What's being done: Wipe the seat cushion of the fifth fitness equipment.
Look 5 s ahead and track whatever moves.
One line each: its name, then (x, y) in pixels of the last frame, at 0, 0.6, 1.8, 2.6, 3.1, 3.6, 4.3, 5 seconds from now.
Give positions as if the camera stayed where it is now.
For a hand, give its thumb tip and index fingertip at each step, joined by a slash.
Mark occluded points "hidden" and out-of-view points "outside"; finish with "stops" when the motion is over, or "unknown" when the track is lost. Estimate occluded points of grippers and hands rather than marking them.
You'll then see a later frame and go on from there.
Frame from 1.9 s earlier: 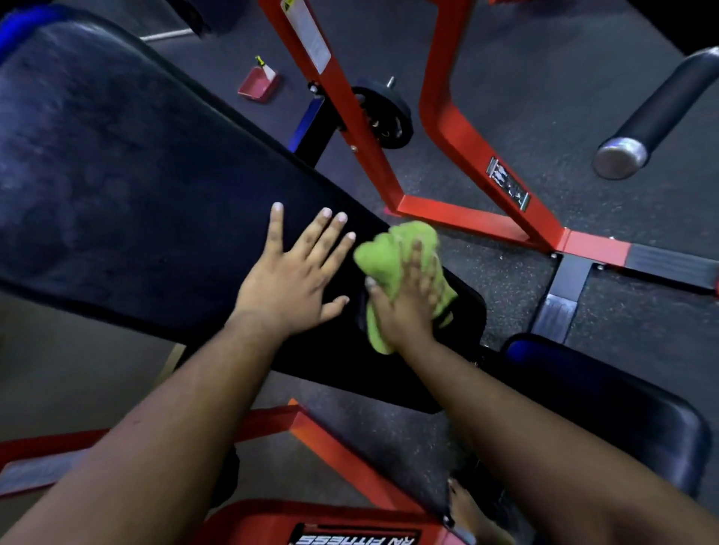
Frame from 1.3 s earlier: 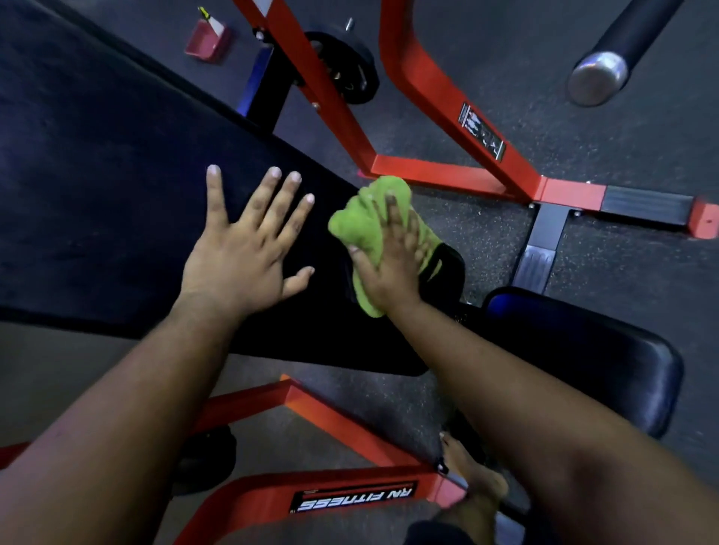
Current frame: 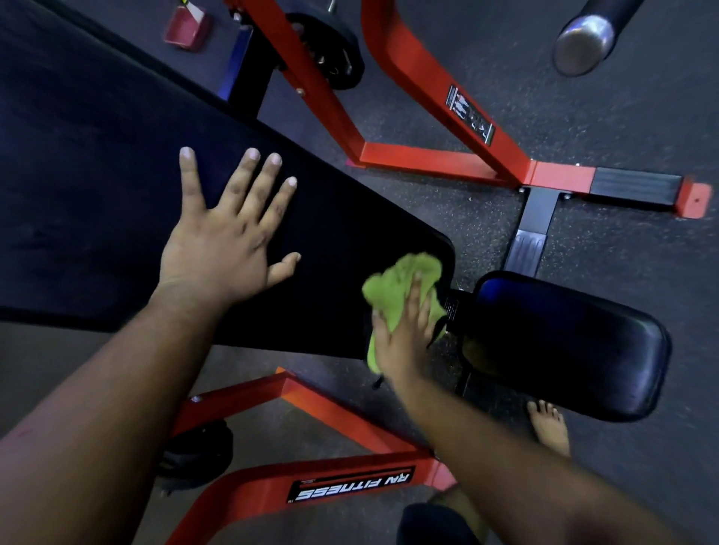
green microfiber cloth: (404, 301) (374, 288) (244, 182) outside outside (20, 244) (159, 280) (355, 319)
left hand: (305, 245)/(292, 170) (302, 251)/(291, 172) (151, 273)/(4, 197) (106, 284)/outside (38, 315)/outside outside (32, 349)/outside (277, 350)/(207, 309)
right hand: (374, 310)/(418, 274) (344, 300)/(363, 250) (216, 237)/(189, 152) outside outside (75, 326)/outside (207, 311)/(77, 303) (369, 351)/(323, 350)

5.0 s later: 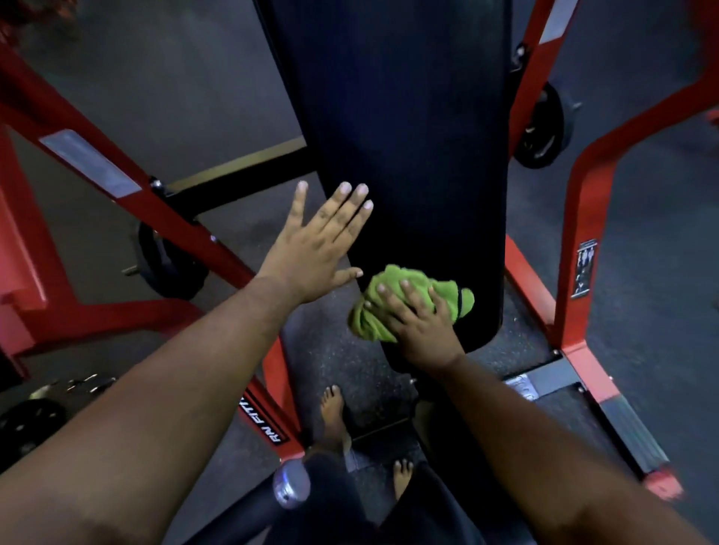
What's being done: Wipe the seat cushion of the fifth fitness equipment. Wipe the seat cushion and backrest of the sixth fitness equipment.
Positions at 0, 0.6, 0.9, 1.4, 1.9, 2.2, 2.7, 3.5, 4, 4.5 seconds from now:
green microfiber cloth: (409, 303) (412, 238) (426, 35) outside (455, 151) (467, 269) (453, 367) outside outside outside
left hand: (362, 268)/(364, 201) (370, 209)/(352, 121) (332, 84)/outside (335, 93)/outside (374, 151)/(394, 44) (402, 288)/(436, 243) (394, 375)/(433, 338) outside outside outside
right hand: (392, 332)/(372, 299) (440, 260)/(407, 210) (338, 84)/outside outside (428, 195)/(442, 131) (443, 300)/(459, 252) (454, 395)/(451, 358) outside outside outside

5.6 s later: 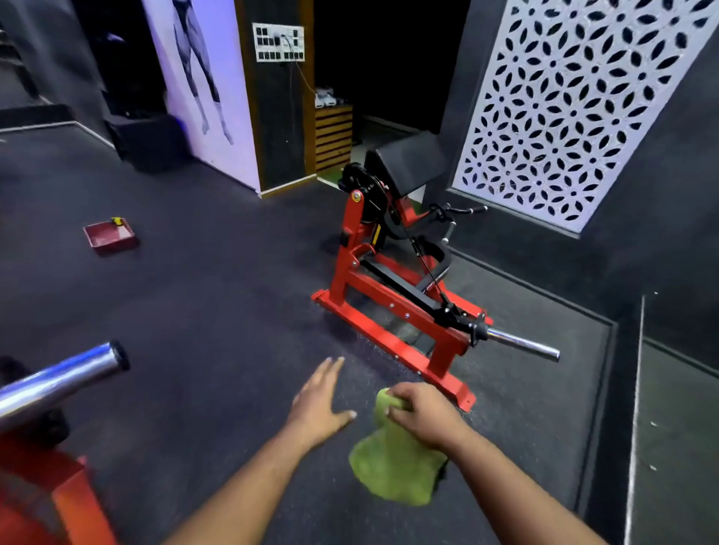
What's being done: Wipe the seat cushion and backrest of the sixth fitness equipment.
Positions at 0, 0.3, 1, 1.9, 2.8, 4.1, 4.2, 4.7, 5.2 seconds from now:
green microfiber cloth: (398, 452) (391, 361) (328, 246) (286, 176) (323, 136) (399, 142) (402, 142) (414, 142) (437, 158)
left hand: (355, 418)/(341, 362) (370, 337)/(371, 325) (286, 237)/(281, 244) (288, 170)/(285, 178) (323, 125)/(325, 124) (397, 138)/(400, 139) (399, 138)/(403, 138) (413, 130)/(415, 133) (425, 130)/(424, 130)
right hand: (390, 412)/(387, 406) (396, 326)/(390, 318) (352, 228)/(365, 228) (298, 172)/(291, 175) (332, 132)/(344, 141) (396, 137)/(407, 135) (398, 137)/(410, 135) (414, 134)/(423, 132) (437, 146)/(446, 152)

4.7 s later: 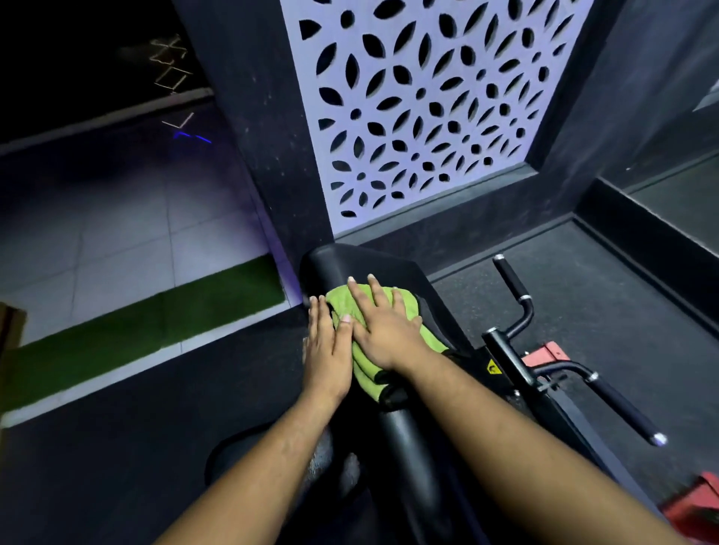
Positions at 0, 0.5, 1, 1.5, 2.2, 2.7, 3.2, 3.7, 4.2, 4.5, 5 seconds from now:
green microfiber cloth: (382, 339) (414, 284) (414, 284) (370, 279) (421, 324) (432, 322) (418, 311) (415, 331) (427, 338) (425, 329) (433, 363)
left hand: (343, 318)/(320, 296) (377, 283)/(330, 261) (378, 280)/(330, 260) (370, 281)/(319, 263) (380, 282)/(336, 261) (379, 283)/(335, 262) (379, 282)/(336, 262) (372, 282)/(329, 260) (376, 282)/(334, 260) (379, 283)/(336, 261) (394, 306)/(346, 277)
right hand: (344, 317)/(350, 278) (381, 260)/(395, 244) (381, 264)/(390, 247) (341, 263)/(342, 237) (399, 320)/(400, 289) (409, 323)/(414, 291) (392, 310)/(403, 278) (400, 329)/(407, 303) (415, 339)/(418, 319) (398, 319)/(406, 294) (402, 343)/(401, 312)

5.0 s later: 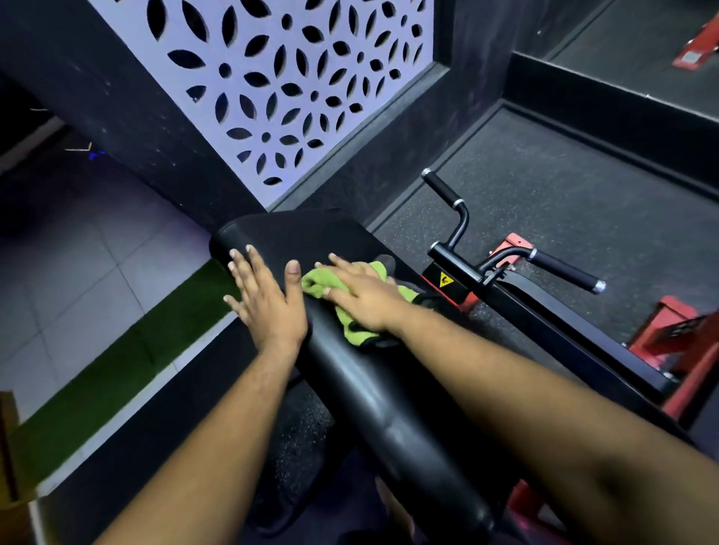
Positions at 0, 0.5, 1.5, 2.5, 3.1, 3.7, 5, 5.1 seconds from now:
green microfiber cloth: (362, 298) (399, 300) (395, 321) (507, 357) (470, 422) (368, 404) (267, 319) (257, 318)
left hand: (289, 261)/(246, 249) (365, 306)/(315, 272) (354, 312)/(315, 271) (442, 455)/(425, 365) (423, 474)/(412, 365) (255, 353)/(275, 283) (239, 274)/(281, 256) (240, 273)/(288, 262)
right hand: (325, 291)/(317, 262) (377, 292)/(369, 268) (374, 310)/(370, 287) (497, 342)/(501, 327) (448, 428)/(459, 385) (319, 377)/(359, 344) (255, 276)/(285, 299) (249, 272)/(275, 302)

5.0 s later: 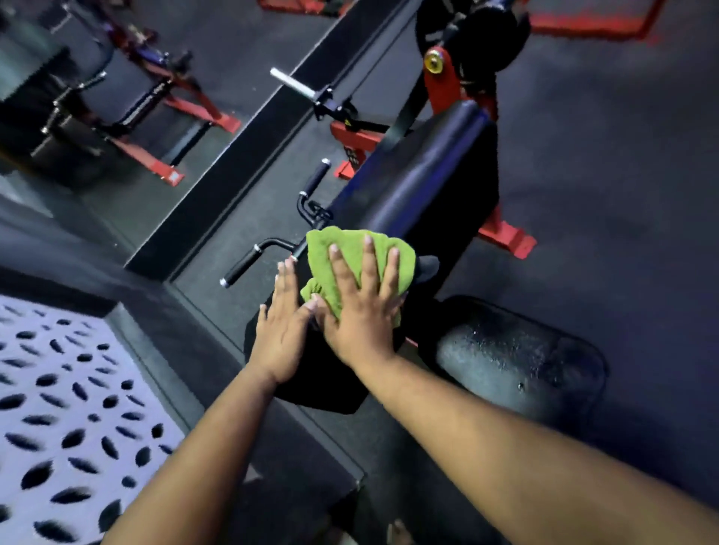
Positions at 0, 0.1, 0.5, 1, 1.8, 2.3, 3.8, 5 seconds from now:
green microfiber cloth: (359, 273) (360, 285) (361, 341) (368, 325) (364, 343) (444, 203) (481, 163) (434, 241)
left hand: (311, 298)/(293, 257) (311, 294)/(299, 260) (345, 342)/(330, 273) (324, 329)/(334, 279) (346, 340)/(342, 276) (414, 251)/(400, 194) (456, 205)/(430, 144) (441, 199)/(429, 155)
right hand: (315, 298)/(336, 248) (311, 304)/(339, 258) (335, 351)/(373, 326) (329, 316)/(384, 299) (343, 348)/(369, 323) (424, 204)/(445, 180) (465, 177)/(482, 156) (423, 240)/(446, 220)

